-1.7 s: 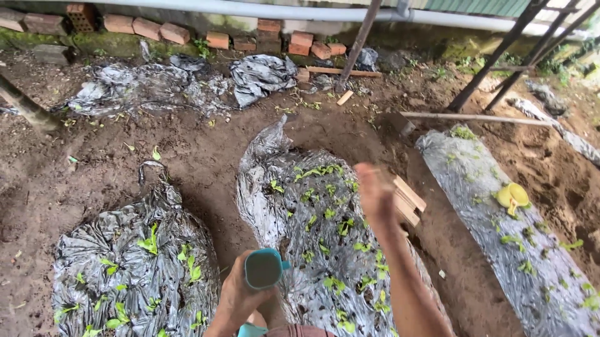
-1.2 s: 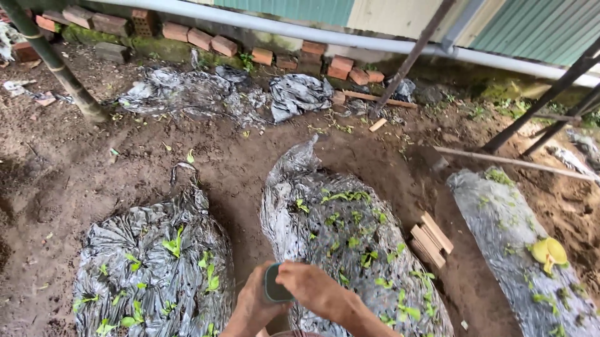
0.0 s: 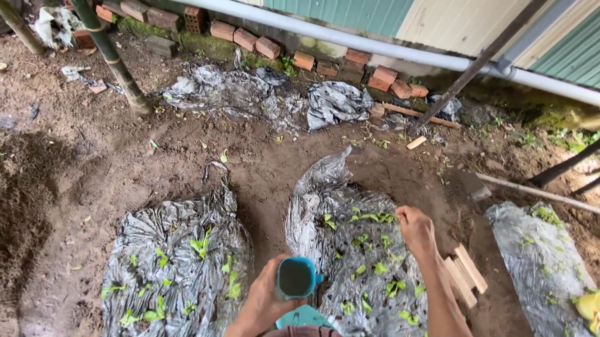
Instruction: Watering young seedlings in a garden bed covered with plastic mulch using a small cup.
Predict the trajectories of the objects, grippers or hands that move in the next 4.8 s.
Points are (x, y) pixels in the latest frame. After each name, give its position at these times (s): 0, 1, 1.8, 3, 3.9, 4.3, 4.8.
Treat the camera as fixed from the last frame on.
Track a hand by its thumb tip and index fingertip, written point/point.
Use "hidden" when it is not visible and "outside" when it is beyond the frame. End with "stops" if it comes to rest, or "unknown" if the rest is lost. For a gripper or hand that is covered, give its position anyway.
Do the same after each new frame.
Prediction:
teal plastic cup: (296, 278) (263, 251) (232, 294) outside outside outside outside
left hand: (306, 300)/(288, 256) (283, 262)/(255, 238) (252, 301)/(216, 287) outside outside outside outside
right hand: (403, 210)/(399, 210) (285, 248)/(271, 257) (190, 256)/(177, 260) outside outside outside outside

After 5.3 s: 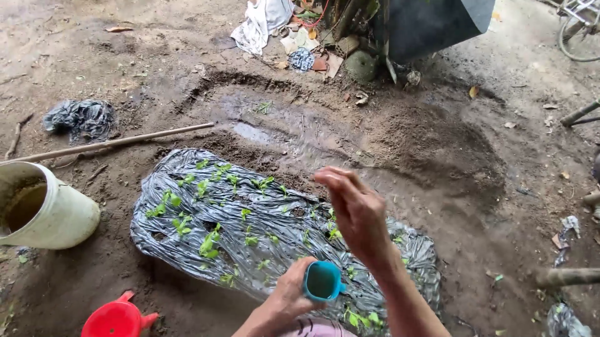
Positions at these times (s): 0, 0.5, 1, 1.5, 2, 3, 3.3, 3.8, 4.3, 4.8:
teal plastic cup: (322, 282) (305, 269) (309, 265) (312, 252) (296, 252) (313, 251) (309, 254) (297, 256) (295, 256) (304, 254)
left hand: (325, 306)/(319, 263) (312, 289)/(301, 252) (312, 287)/(308, 244) (303, 257)/(307, 251) (295, 269)/(286, 268) (212, 126)/(218, 122) (242, 211)/(242, 195) (290, 273)/(287, 277) (286, 241)/(292, 237) (179, 149)/(181, 151)
right hand: (326, 190)/(315, 180) (321, 256)/(317, 255) (325, 267)/(316, 273) (313, 267)/(306, 269) (302, 269)/(297, 278) (325, 269)/(320, 276) (322, 272)/(313, 275) (305, 276)/(298, 280) (308, 274)/(300, 278) (315, 271)/(307, 276)

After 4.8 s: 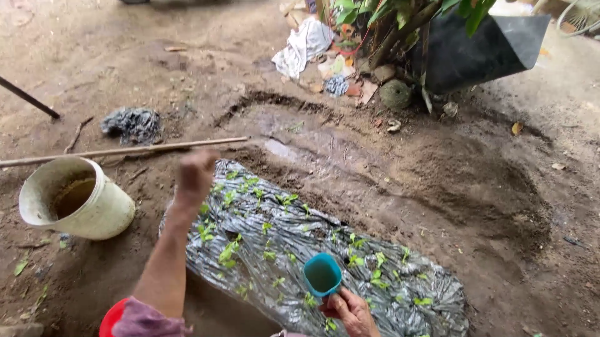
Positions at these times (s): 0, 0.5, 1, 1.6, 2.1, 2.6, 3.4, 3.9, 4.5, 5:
teal plastic cup: (322, 275) (315, 280) (310, 277) (317, 281) (319, 283) (313, 280) (327, 282) (337, 295) (353, 314) (366, 324)
left hand: (217, 159)/(218, 162) (228, 218)/(228, 202) (299, 291)/(295, 291) (285, 231)/(297, 223) (175, 161)/(173, 159) (272, 281)/(277, 238) (320, 284)/(327, 270) unknown
right hand: (332, 295)/(323, 299) (326, 299)/(317, 303) (314, 299)/(306, 302) (326, 303)/(316, 306) (329, 304)/(319, 305) (324, 299)/(315, 303) (343, 293)/(347, 284) unknown

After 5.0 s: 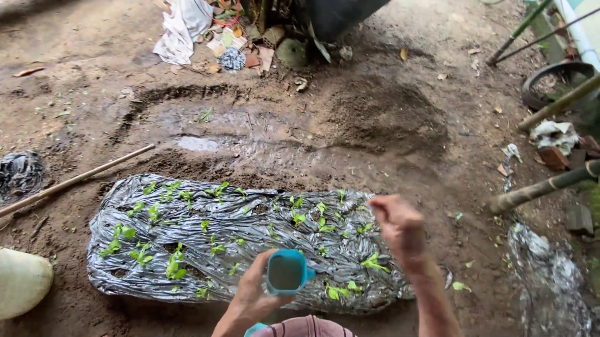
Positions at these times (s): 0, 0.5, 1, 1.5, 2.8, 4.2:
teal plastic cup: (287, 272) (298, 283) (330, 291) (346, 304) (349, 311) (342, 313)
left hand: (295, 296)/(284, 255) (311, 300)/(299, 261) (336, 310)/(326, 269) (358, 318)/(350, 281) (360, 325)/(350, 283) (362, 332)/(341, 286)
right hand: (375, 211)/(374, 204) (386, 235)/(386, 219) (343, 293)/(334, 288) (352, 300)/(342, 293) (352, 306)/(346, 298) (351, 310)/(341, 300)

